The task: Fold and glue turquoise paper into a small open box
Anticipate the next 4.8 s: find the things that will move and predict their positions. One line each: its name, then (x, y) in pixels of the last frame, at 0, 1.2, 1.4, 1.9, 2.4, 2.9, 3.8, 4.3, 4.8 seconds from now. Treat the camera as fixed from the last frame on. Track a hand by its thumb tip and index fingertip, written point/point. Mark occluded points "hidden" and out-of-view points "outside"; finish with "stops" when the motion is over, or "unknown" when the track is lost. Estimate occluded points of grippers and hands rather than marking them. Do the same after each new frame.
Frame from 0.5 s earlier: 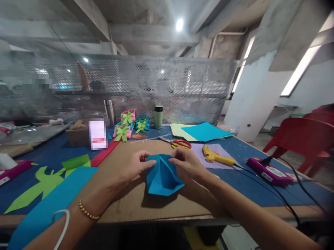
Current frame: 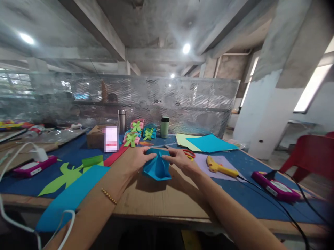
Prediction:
folded turquoise paper box: (157, 165) (159, 178) (159, 178) (159, 179) (159, 179) (159, 180) (159, 171) (161, 173) (160, 177)
left hand: (157, 154)/(157, 152) (163, 166)/(160, 159) (163, 166)/(158, 162) (162, 166)/(159, 164) (161, 166)/(159, 166) (162, 167)/(159, 166) (162, 161)/(162, 155) (162, 162)/(163, 152) (159, 164)/(161, 150)
right hand: (162, 155)/(164, 158) (160, 159)/(165, 165) (161, 159)/(165, 166) (159, 164)/(164, 166) (160, 169)/(164, 169) (159, 170)/(162, 169) (162, 167)/(156, 154) (165, 159)/(160, 161) (175, 145)/(171, 157)

